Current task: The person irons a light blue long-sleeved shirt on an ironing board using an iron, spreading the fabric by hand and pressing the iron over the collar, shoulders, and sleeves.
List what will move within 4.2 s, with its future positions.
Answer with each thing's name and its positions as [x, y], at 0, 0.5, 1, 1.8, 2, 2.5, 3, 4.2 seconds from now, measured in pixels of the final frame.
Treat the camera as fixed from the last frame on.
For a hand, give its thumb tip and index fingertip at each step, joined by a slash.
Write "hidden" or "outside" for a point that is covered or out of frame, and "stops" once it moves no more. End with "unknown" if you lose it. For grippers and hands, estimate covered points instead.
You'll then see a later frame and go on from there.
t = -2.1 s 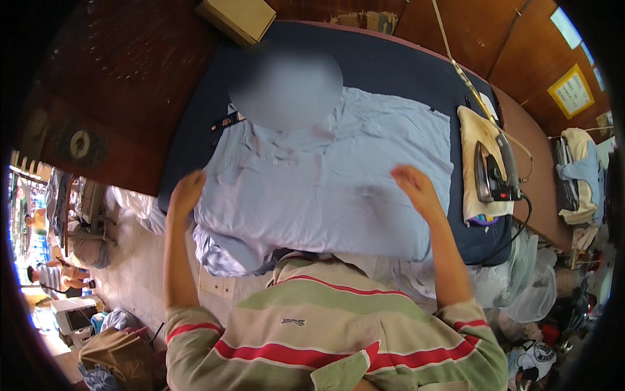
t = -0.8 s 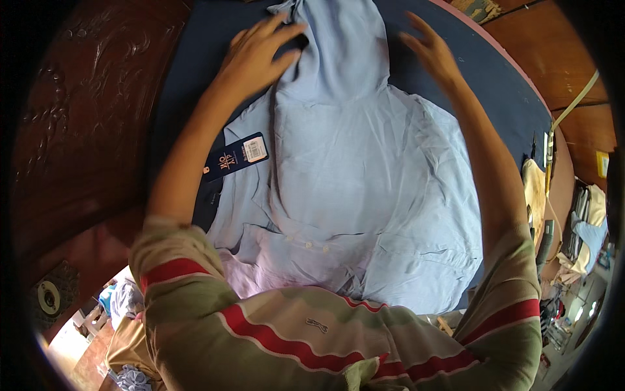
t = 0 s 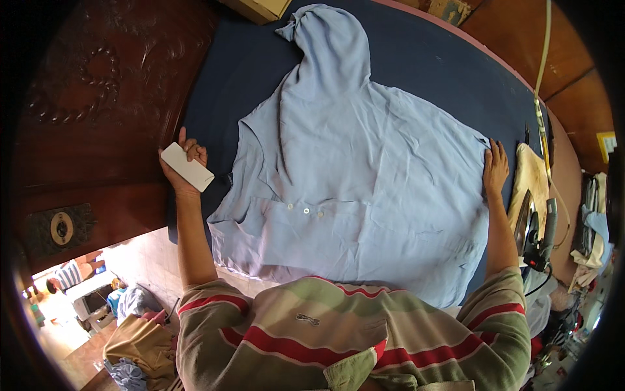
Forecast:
light blue long-sleeved shirt: [356, 181] [354, 188] [369, 186] [374, 185] [371, 181] [364, 174] [363, 172] [368, 178]
navy and white hang tag: [187, 167] [206, 149] stops
left hand: [157, 149]/[185, 128] [238, 115]/[235, 109] [372, 88]/[379, 76] [264, 95]/[253, 78] [259, 87]/[249, 79] [253, 93]/[239, 93] [269, 69]/[257, 73] [240, 103]/[230, 103]
right hand: [489, 150]/[492, 140] [489, 145]/[495, 141] [498, 135]/[499, 136] [478, 192]/[489, 176] [476, 183]/[489, 165] [449, 123]/[453, 111] [392, 78]/[394, 72] [467, 167]/[481, 144]

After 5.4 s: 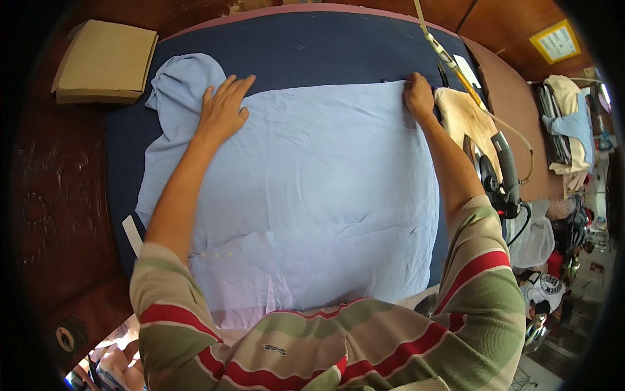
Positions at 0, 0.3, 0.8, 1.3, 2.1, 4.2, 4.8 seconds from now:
black and silver steam iron: hidden hidden hidden [487, 182] [292, 114] [407, 168] [341, 201]
left hand: [240, 107]/[246, 85] [239, 101]/[239, 95] [254, 133]/[254, 110] [289, 117]/[282, 91] [236, 92]/[232, 85] [256, 115]/[247, 90] [247, 111]/[247, 87]
right hand: [411, 82]/[413, 79] [405, 83]/[410, 71] [422, 105]/[434, 81] [492, 152]/[499, 153] [280, 79]/[301, 73] [391, 156]/[409, 139] [334, 208]/[332, 184]

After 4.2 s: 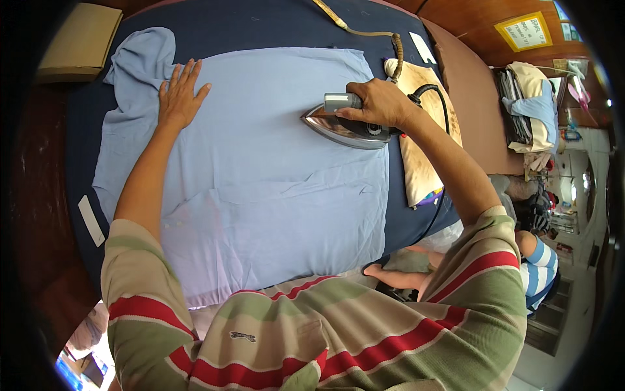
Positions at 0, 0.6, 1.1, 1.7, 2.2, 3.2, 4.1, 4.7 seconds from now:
light blue long-sleeved shirt: [249, 166] [249, 166] [249, 166] [249, 166] [249, 166] [249, 166] [244, 170] [234, 169]
black and silver steam iron: [352, 122] [286, 160] [376, 105] [378, 81] [348, 80] [206, 113] [125, 146] [119, 166]
right hand: [337, 116]/[357, 103] [279, 168]/[278, 145] [370, 68]/[387, 76] [375, 39]/[390, 51] [333, 58]/[346, 46] [177, 103]/[196, 82] [92, 146]/[107, 123] [89, 173]/[102, 144]

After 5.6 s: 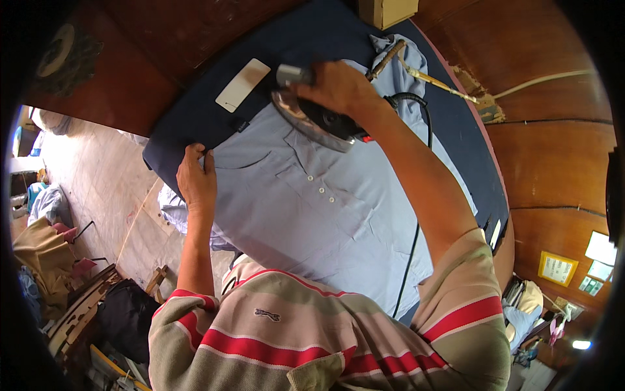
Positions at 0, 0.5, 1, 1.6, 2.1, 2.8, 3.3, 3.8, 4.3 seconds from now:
light blue long-sleeved shirt: [356, 205] [359, 202] [360, 203] [363, 210] [365, 210] [365, 210] [362, 197] stops
black and silver steam iron: [317, 112] [308, 116] [291, 124] [354, 159] [349, 154] [436, 244] [375, 129] [358, 102] [355, 90]
left hand: [208, 151]/[201, 147] [210, 152]/[199, 144] [211, 153]/[198, 143] [210, 153]/[198, 142] [240, 143]/[232, 121] [300, 135]/[301, 108] [291, 76]/[281, 68] [288, 82]/[280, 81] [285, 81]/[281, 79]
right hand: [291, 89]/[316, 83] [285, 99]/[308, 86] [284, 130]/[286, 107] [344, 146]/[363, 136] [326, 137]/[345, 124] [439, 234]/[446, 228] [373, 91]/[389, 98] [346, 68]/[369, 75] [336, 55]/[359, 60]

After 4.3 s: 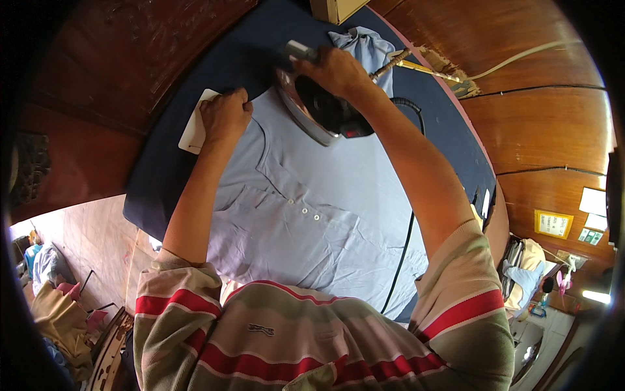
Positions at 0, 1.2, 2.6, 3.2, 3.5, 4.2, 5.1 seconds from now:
black and silver steam iron: [320, 101] [333, 176] [410, 187] [437, 246] [428, 249] [356, 195] [427, 215]
left hand: [246, 104]/[242, 103] [280, 91]/[289, 70] [317, 122]/[319, 95] [267, 112]/[262, 84] [266, 110]/[263, 83] [271, 144]/[264, 116] [267, 159]/[259, 137]
right hand: [294, 68]/[319, 66] [323, 167]/[335, 148] [413, 169]/[416, 160] [442, 243]/[445, 229] [433, 255]/[435, 239] [349, 189]/[353, 162] [426, 207]/[435, 195]

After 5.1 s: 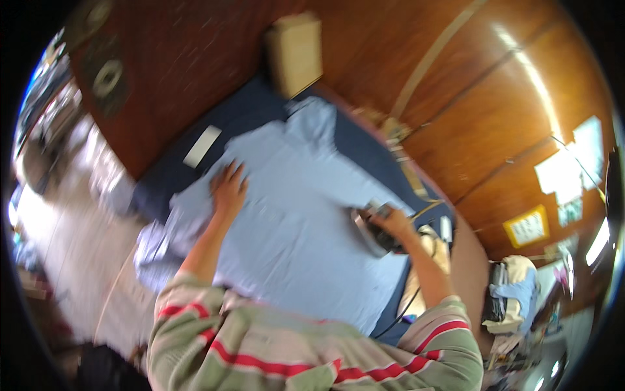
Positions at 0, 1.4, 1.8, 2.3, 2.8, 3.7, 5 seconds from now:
light blue long-sleeved shirt: [298, 220] [281, 225] [269, 222] [256, 235] [282, 259] [318, 269] [318, 269]
black and silver steam iron: [377, 230] [253, 171] [244, 191] [220, 208] [204, 225] [248, 236] [212, 211]
left hand: [246, 182]/[242, 165] [182, 202]/[175, 193] [181, 202]/[172, 191] [167, 222]/[159, 220] [173, 234]/[174, 248] [185, 209]/[175, 189] [177, 202]/[175, 197]
right hand: [373, 219]/[382, 214] [235, 155]/[251, 150] [234, 187]/[244, 174] [210, 206]/[221, 185] [185, 210]/[198, 194] [236, 224]/[246, 210] [203, 202]/[211, 188]

